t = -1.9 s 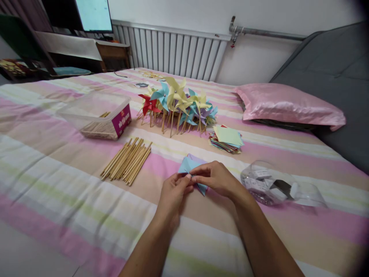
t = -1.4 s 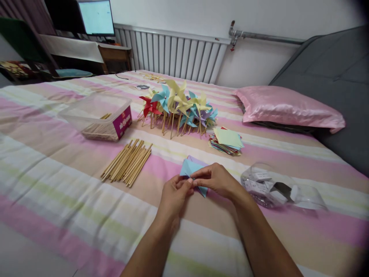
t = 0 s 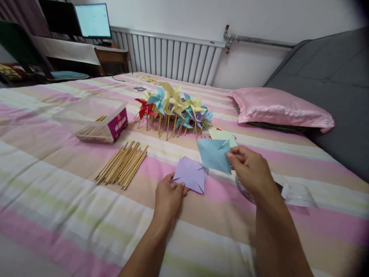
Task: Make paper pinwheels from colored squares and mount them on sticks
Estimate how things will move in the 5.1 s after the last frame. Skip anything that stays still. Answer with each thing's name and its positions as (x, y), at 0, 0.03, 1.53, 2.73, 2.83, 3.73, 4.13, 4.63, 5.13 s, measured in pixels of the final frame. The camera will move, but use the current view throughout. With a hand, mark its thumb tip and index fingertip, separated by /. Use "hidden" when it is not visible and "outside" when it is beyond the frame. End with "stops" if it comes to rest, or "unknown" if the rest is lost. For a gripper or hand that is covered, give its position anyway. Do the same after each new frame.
light blue paper square (pinwheel): (215, 155) (218, 153) (175, 164) (183, 173) (181, 173) (190, 188) stops
left hand: (186, 182)/(180, 173) (186, 182)/(180, 173) (171, 165)/(172, 166) (183, 171)/(184, 169) (182, 171)/(182, 169) (192, 182)/(194, 186) stops
right hand: (227, 154)/(226, 156) (231, 153)/(229, 154) (183, 174)/(183, 170) (200, 159)/(195, 151) (202, 160)/(193, 153) (201, 189)/(203, 193) (198, 186)/(204, 190) (199, 183)/(206, 188) (198, 183)/(205, 188)

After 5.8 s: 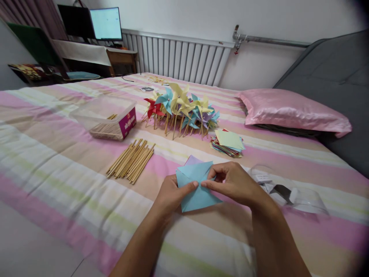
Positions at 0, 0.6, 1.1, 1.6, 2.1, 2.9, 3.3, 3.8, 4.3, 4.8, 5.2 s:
light blue paper square (pinwheel): (197, 186) (188, 174) (191, 177) (192, 179) (179, 171) (178, 170) (178, 169) (179, 169) (181, 169) stops
left hand: (203, 183)/(200, 184) (192, 172)/(190, 171) (193, 174)/(192, 171) (196, 176)/(193, 176) (181, 167)/(178, 167) (180, 167)/(178, 168) (182, 167)/(179, 167) (184, 168)/(182, 166) (186, 168)/(185, 169) (189, 169)/(189, 170) (188, 169)/(187, 168)
right hand: (203, 183)/(210, 189) (195, 175)/(195, 158) (195, 177)/(194, 168) (199, 170)/(198, 166) (204, 171)/(199, 166) (186, 185)/(181, 186) (183, 176)/(184, 179) (186, 168)/(187, 172) (186, 170)/(188, 175) stops

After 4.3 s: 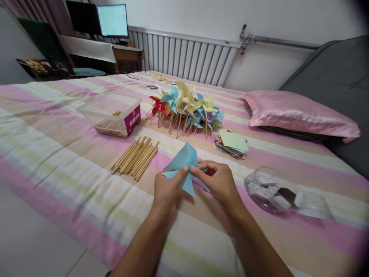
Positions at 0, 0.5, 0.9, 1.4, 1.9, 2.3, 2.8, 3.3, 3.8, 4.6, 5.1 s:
light blue paper square (pinwheel): (186, 167) (189, 167) (188, 167) (188, 167) (199, 170) (202, 186) (198, 181) (196, 178) (201, 187) (180, 169) (181, 166)
left hand: (191, 166)/(190, 167) (194, 167)/(193, 169) (193, 167)/(192, 167) (191, 166)/(189, 165) (192, 165)/(196, 170) (207, 182)/(203, 184) (202, 176)/(198, 181) (198, 173)/(195, 176) (205, 183)/(202, 186) (181, 164)/(177, 165) (184, 162)/(182, 164)
right hand: (191, 168)/(193, 173) (192, 169)/(194, 173) (191, 170)/(193, 174) (194, 165)/(203, 155) (204, 166)/(207, 151) (204, 182)/(201, 158) (203, 176)/(204, 154) (202, 170)/(205, 152) (198, 169)/(198, 156) (188, 184)/(180, 179) (187, 171)/(188, 173)

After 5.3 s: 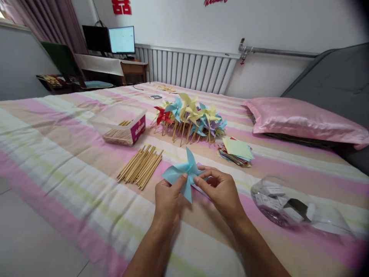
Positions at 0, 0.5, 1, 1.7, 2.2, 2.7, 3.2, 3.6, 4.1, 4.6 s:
light blue paper square (pinwheel): (187, 174) (190, 173) (190, 174) (204, 184) (203, 191) (201, 190) (192, 182) (189, 181) (186, 175) (190, 174)
left hand: (190, 172)/(187, 171) (193, 174)/(191, 172) (193, 173)/(191, 172) (203, 180)/(200, 180) (206, 190)/(201, 195) (203, 188)/(197, 194) (192, 178)/(189, 181) (189, 178)/(188, 179) (189, 175)/(188, 177) (191, 176)/(192, 180)
right hand: (194, 178)/(196, 182) (196, 177)/(196, 182) (194, 176)/(207, 164) (204, 180)/(207, 163) (202, 189)/(202, 166) (206, 176)/(208, 162) (212, 184)/(208, 175) (195, 197)/(185, 195) (190, 182)/(190, 185) (194, 179)/(193, 183)

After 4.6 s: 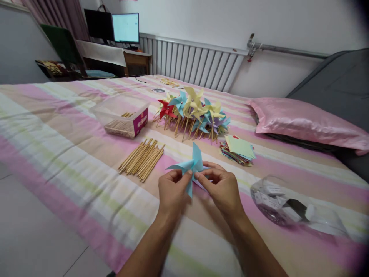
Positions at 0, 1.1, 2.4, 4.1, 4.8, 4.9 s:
light blue paper square (pinwheel): (193, 168) (195, 168) (204, 177) (189, 172) stops
left hand: (194, 171)/(194, 174) (195, 172)/(196, 173) (202, 180)/(198, 183) (189, 176)/(186, 176) (186, 176)/(185, 175) (186, 176)/(185, 175)
right hand: (196, 174)/(195, 177) (196, 175)/(196, 179) (200, 178)/(203, 164) (320, 227)/(307, 221) (324, 231)/(312, 224) (332, 243)/(321, 235)

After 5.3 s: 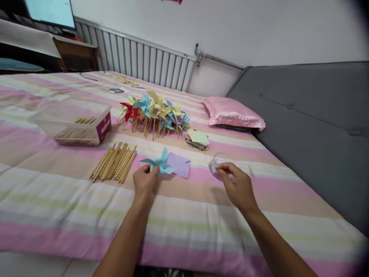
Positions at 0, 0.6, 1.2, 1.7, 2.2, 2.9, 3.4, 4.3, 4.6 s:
light blue paper square (pinwheel): (160, 164) (163, 158) (166, 159) stops
left hand: (159, 167)/(159, 169) (163, 163)/(163, 164) (169, 161)/(169, 163) (170, 161)/(168, 161) (171, 162)/(171, 162) stops
right hand: (221, 169)/(217, 170) (169, 161)/(168, 162) (169, 163)/(168, 164) (170, 165)/(169, 165) (170, 163)/(168, 165) (169, 162)/(170, 166) (169, 161)/(169, 166) (170, 161)/(175, 161) (169, 162)/(169, 158)

